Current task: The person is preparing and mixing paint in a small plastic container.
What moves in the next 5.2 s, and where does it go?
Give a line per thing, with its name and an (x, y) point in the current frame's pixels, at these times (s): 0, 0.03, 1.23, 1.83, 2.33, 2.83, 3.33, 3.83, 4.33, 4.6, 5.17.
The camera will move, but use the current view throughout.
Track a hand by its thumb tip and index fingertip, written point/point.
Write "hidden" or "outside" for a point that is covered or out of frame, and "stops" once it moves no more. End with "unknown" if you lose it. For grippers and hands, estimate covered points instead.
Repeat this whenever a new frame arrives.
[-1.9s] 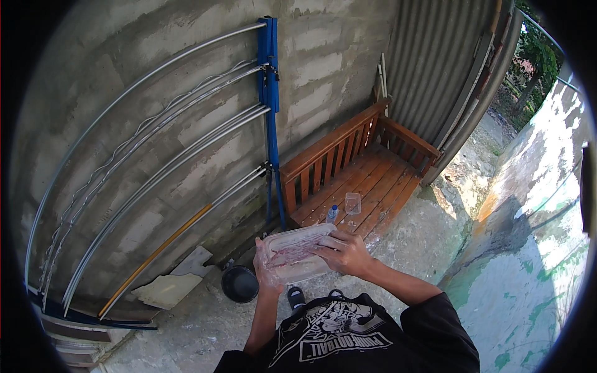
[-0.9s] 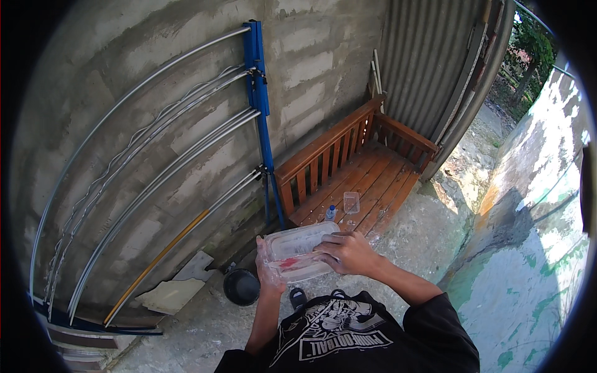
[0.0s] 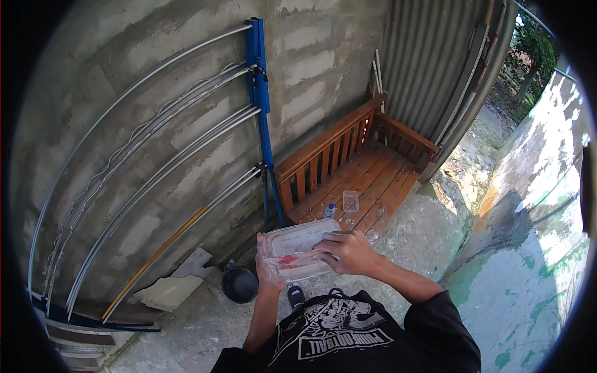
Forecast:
clear rectangular plastic container of white paste: (302, 250) (302, 249) (301, 250) (302, 251) (303, 250) (306, 252) (306, 250) (299, 251) (299, 254) (296, 257) (290, 256)
red and pink flat scraper card: (300, 257) (300, 254) (298, 252) (298, 256) (301, 252) (302, 257) (304, 256) (296, 263) (293, 257) (290, 248) (284, 265)
left hand: (256, 237)/(283, 232) (256, 236)/(282, 231) (254, 235)/(281, 231) (256, 236)/(282, 232) (256, 234)/(282, 231) (260, 233)/(286, 231) (259, 234)/(284, 232) (253, 236)/(278, 233) (255, 235)/(280, 235) (252, 236)/(275, 235) (245, 239)/(270, 237)
right hand: (321, 257)/(320, 249) (322, 255)/(320, 247) (319, 253)/(318, 245) (318, 256)/(317, 247) (323, 256)/(321, 247) (324, 254)/(322, 246) (327, 254)/(325, 247) (316, 260)/(313, 253) (314, 258)/(312, 249) (308, 252)/(307, 246) (304, 263)/(303, 257)

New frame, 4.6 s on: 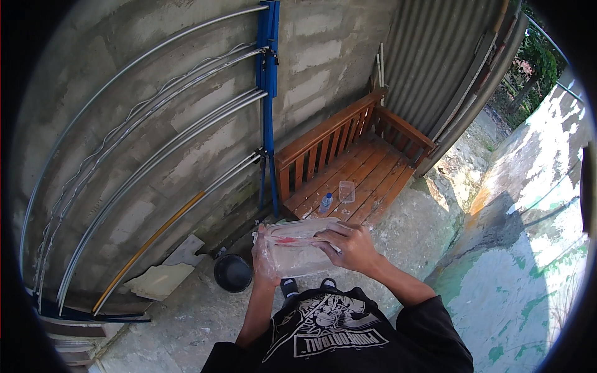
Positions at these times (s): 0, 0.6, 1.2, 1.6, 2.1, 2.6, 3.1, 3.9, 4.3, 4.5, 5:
red and pink flat scraper card: (301, 241) (294, 258) (291, 261) (297, 255) (302, 248) (300, 255) (302, 253) (303, 234) (301, 248) (302, 253) (303, 255)
left hand: (259, 227)/(281, 226) (250, 230)/(276, 228) (247, 231)/(272, 230) (256, 230)/(279, 230) (259, 233)/(280, 231) (257, 232)/(278, 230) (258, 232)/(279, 230) (264, 229)/(285, 231) stops
right hand: (320, 244)/(320, 238) (315, 256)/(315, 249) (312, 260)/(313, 254) (318, 257)/(318, 250) (322, 253)/(324, 246) (319, 256)/(321, 248) (321, 254)/(323, 246) (324, 239)/(326, 230) (322, 253)/(321, 243) stops

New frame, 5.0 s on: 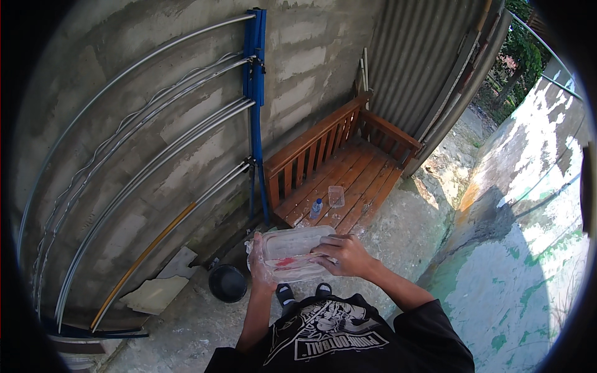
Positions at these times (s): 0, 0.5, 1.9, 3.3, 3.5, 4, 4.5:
clear rectangular plastic container of white paste: (299, 255) (306, 256) (308, 251) (312, 254) (308, 253) (306, 250) (303, 249)
red and pink flat scraper card: (298, 261) (307, 251) (310, 256) (315, 243) (310, 258) (309, 264) (306, 263)
left hand: (255, 235)/(277, 234) (262, 237)/(281, 236) (263, 235)/(286, 232) (267, 237)/(287, 234) (266, 237)/(286, 235) (262, 237)/(281, 235) (257, 236)/(279, 235)
right hand: (319, 258)/(317, 249) (326, 254)/(325, 245) (330, 255)/(327, 246) (333, 248)/(333, 238) (330, 256)/(328, 248) (329, 259)/(327, 253) (329, 260)/(326, 254)

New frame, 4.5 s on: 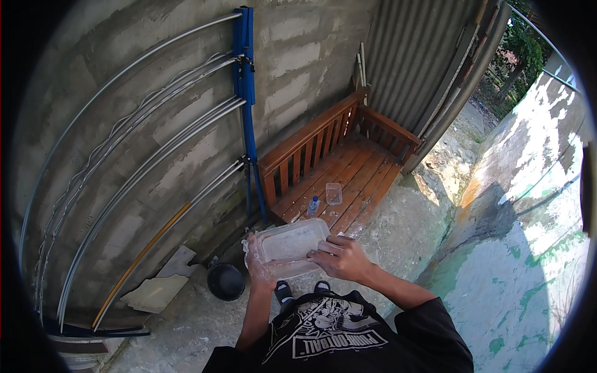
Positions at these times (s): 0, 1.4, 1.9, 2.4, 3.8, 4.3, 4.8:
clear rectangular plastic container of white paste: (294, 249) (286, 250) (280, 247) (272, 246) (249, 258) (273, 266) (314, 270)
red and pink flat scraper card: (295, 264) (289, 269) (281, 261) (271, 254) (242, 264) (268, 261) (319, 278)
left hand: (247, 236)/(270, 235) (241, 237)/(265, 234) (236, 233)/(259, 232) (230, 230)/(254, 228) (206, 243)/(231, 238) (230, 243)/(255, 241) (276, 241)/(299, 246)
right hand: (318, 261)/(314, 256) (313, 269)/(303, 261) (305, 264)/(297, 257) (288, 257)/(287, 250) (266, 268)/(260, 259) (288, 269)/(288, 261) (338, 285)/(341, 278)

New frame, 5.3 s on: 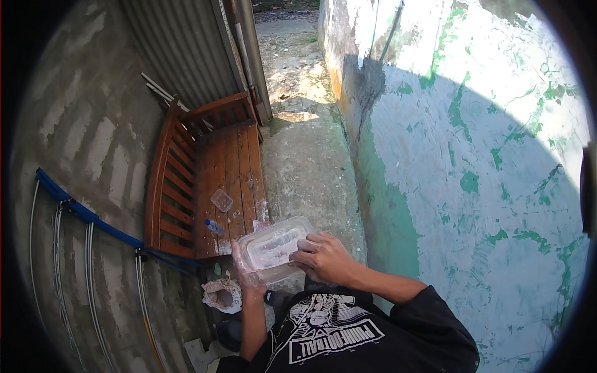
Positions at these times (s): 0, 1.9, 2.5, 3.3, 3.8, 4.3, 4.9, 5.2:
clear rectangular plastic container of white paste: (278, 250) (361, 199) (348, 201) (370, 207) (376, 185) (372, 184) (382, 224) (382, 264)
red and pink flat scraper card: (284, 261) (367, 193) (353, 189) (376, 204) (380, 176) (380, 179) (391, 220) (391, 260)
left hand: (232, 242)/(258, 234) (352, 159)/(361, 176) (326, 168)/(339, 180) (368, 169)/(374, 187) (386, 154)/(386, 172) (397, 164)/(387, 180) (413, 206)/(399, 222) (416, 247)/(400, 261)
right hand: (300, 264)/(296, 257) (375, 203)/(380, 199) (364, 198)/(366, 192) (379, 219)/(383, 217) (377, 189)/(381, 187) (371, 187)/(375, 187) (381, 227)/(383, 231) (379, 268)/(384, 272)

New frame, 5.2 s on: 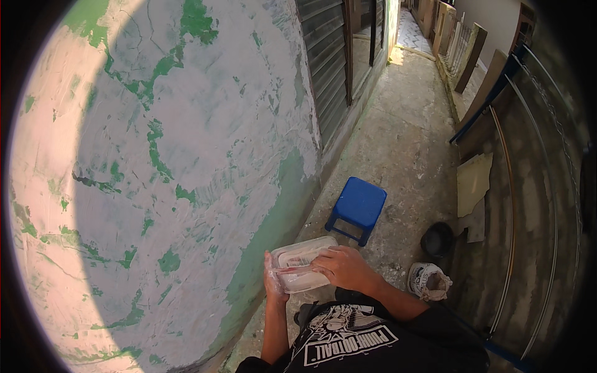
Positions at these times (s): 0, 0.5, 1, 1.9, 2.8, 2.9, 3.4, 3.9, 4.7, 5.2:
clear rectangular plastic container of white paste: (304, 265) (332, 246) (341, 234) (366, 244) (374, 236) (374, 234) (364, 231) (337, 232) (312, 236) (310, 224)
red and pink flat scraper card: (301, 270) (331, 223) (340, 222) (364, 236) (372, 228) (372, 226) (361, 213) (331, 223) (312, 231) (317, 196)
blue plastic stool: (357, 210) (357, 210) (357, 210) (363, 211) (399, 232) (400, 228) stops
left hand: (264, 254)/(285, 252) (292, 227)/(309, 226) (315, 216)/(321, 217) (345, 231)/(348, 231) (353, 221)/(356, 223) (352, 220)/(356, 222) (340, 216)/(345, 217) (310, 225)/(322, 228) (284, 233)/(297, 232) (280, 217)/(294, 216)
right hand: (317, 272)/(315, 265) (352, 217)/(350, 204) (389, 221)/(386, 222) (382, 220)/(384, 217) (422, 235)/(424, 234) (420, 228)/(424, 228) (371, 216)/(367, 203) (346, 223)/(340, 218) (328, 233)/(316, 228) (328, 200)/(325, 195)

